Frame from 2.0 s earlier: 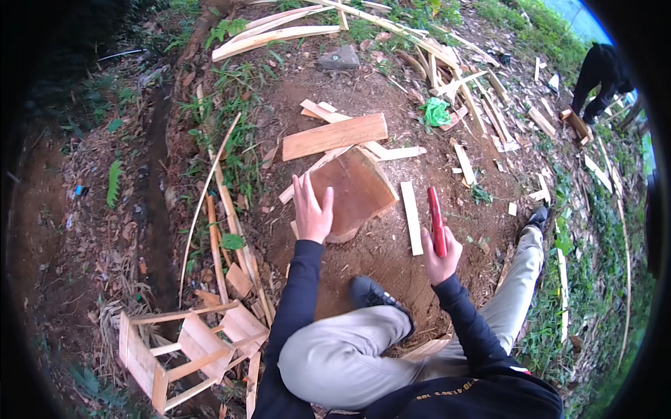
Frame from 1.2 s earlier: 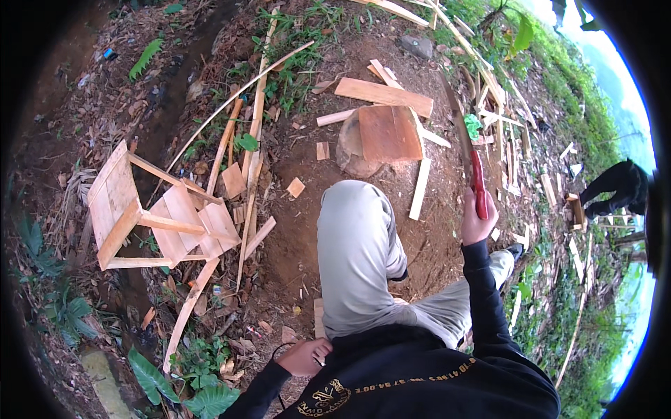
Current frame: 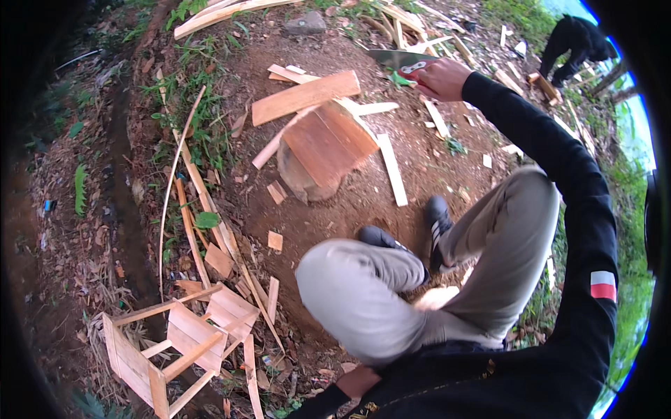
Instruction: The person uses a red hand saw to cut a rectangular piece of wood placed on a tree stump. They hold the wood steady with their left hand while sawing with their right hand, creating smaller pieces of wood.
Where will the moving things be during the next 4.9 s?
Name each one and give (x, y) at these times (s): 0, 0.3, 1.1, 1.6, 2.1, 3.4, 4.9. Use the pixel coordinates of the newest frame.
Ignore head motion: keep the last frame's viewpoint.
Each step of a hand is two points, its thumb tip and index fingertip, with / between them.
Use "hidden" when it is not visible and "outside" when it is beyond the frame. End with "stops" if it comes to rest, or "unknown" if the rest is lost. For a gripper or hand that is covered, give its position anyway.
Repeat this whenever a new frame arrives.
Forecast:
red-handled hand saw: (404, 61) (368, 39) (293, 83) stops
left hand: (379, 382)/(377, 379) (379, 348)/(378, 346) outside unknown
right hand: (418, 84)/(425, 79) (379, 62)/(388, 59) (574, 219)/(571, 212) (639, 222)/(624, 221) unknown

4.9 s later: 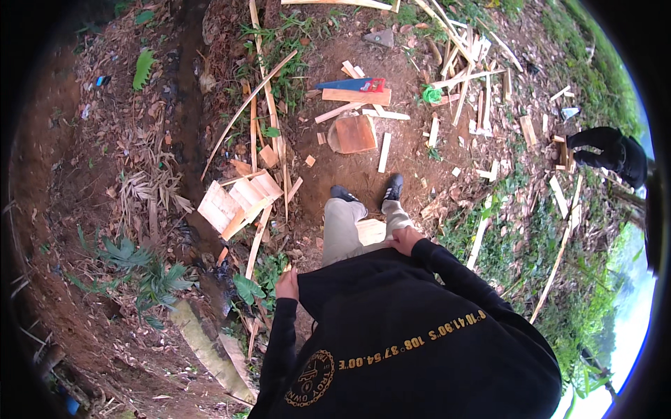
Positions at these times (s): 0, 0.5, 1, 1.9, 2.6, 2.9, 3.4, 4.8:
red-handled hand saw: (354, 85) (354, 85) (354, 85) (353, 88) (402, 112) (410, 125) (383, 143) (362, 152)
left hand: (294, 270)/(294, 275) (314, 265)/(307, 269) (320, 275)/(312, 286) (333, 108)/(331, 115) (347, 104)/(344, 83) (351, 99)/(349, 86) (356, 149)/(353, 118) (354, 126)/(350, 117)
right hand: (386, 242)/(395, 239) (378, 264)/(379, 265) (379, 287)/(373, 289) (372, 89)/(375, 84) (428, 122)/(425, 124) (428, 139)/(427, 141) (415, 151)/(413, 155) (365, 166)/(364, 169)

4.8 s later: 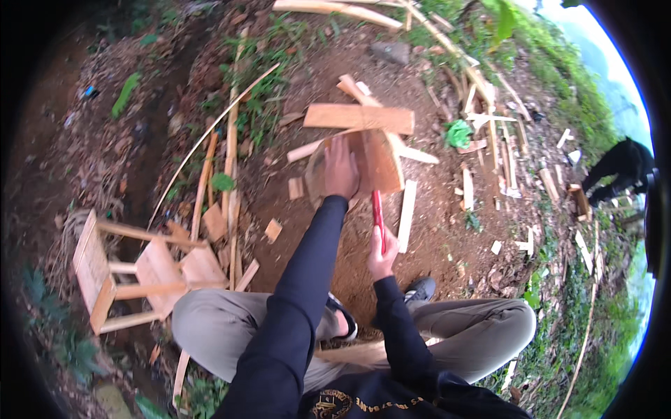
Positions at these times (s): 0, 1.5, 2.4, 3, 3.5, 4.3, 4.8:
red-handled hand saw: (374, 189) (361, 163) (351, 178) (362, 177) (366, 188) (385, 209) (339, 211)
left hand: (353, 154)/(347, 138) (348, 153)/(329, 137) (353, 149)/(344, 132) (351, 151)/(344, 135) (351, 150)/(344, 134) (347, 148)/(341, 132) (357, 151)/(349, 134)
right hand: (377, 226)/(373, 236) (378, 232)/(378, 235) (371, 233)/(372, 242) (369, 244)/(370, 245) (371, 258)/(370, 260) (368, 264)/(370, 270) (371, 259)/(375, 266)

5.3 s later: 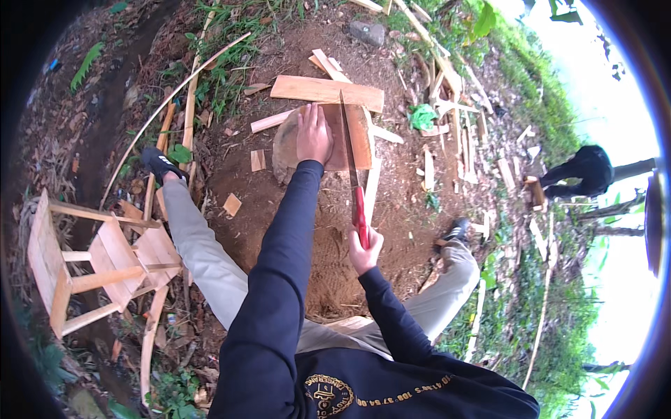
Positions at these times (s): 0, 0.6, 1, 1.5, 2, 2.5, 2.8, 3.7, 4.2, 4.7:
right hand: (351, 230)/(352, 235) (345, 233)/(344, 235) (346, 227)/(348, 233) (346, 233)/(348, 241) (345, 223)/(347, 228) (342, 217)/(350, 229) (347, 218)/(355, 231) (342, 221)/(348, 230) stops

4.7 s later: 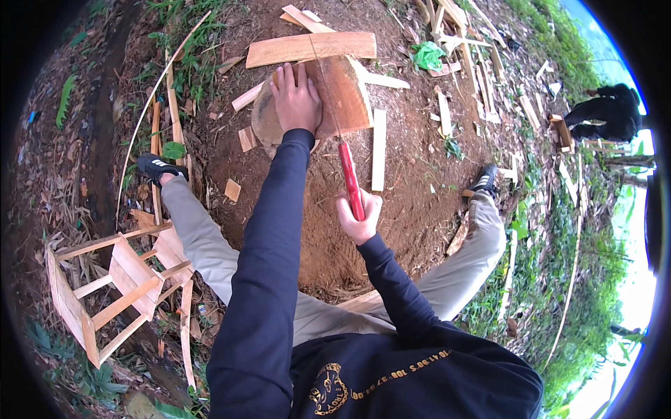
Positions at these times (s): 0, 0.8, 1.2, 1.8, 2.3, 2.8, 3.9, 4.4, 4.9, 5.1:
right hand: (339, 198)/(344, 202) (342, 193)/(346, 201) (344, 192)/(350, 200) (341, 193)/(350, 202) (337, 195)/(346, 204) (334, 195)/(343, 204) (340, 193)/(348, 201) (338, 194)/(346, 203) (349, 187)/(352, 193) (355, 183)/(356, 187)

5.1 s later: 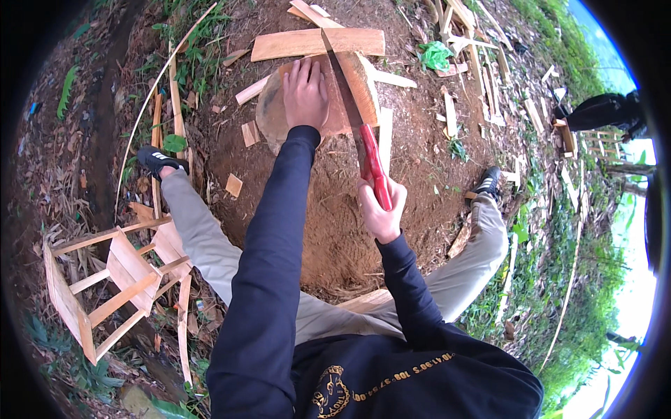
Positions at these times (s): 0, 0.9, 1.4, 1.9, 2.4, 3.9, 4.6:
red-handled hand saw: (356, 120) (348, 140) (350, 145) (351, 142) (352, 143) (354, 128) (352, 129)
left hand: (323, 76)/(318, 63) (320, 78)/(317, 64) (320, 77)/(316, 62) (321, 80)/(317, 63) (321, 80)/(316, 66) (325, 94)/(319, 72) (325, 90)/(319, 69)
right hand: (362, 183)/(363, 187) (350, 208)/(354, 213) (350, 210)/(356, 217) (354, 207)/(357, 215) (352, 207)/(357, 214) (350, 194)/(361, 206) (347, 194)/(358, 207)

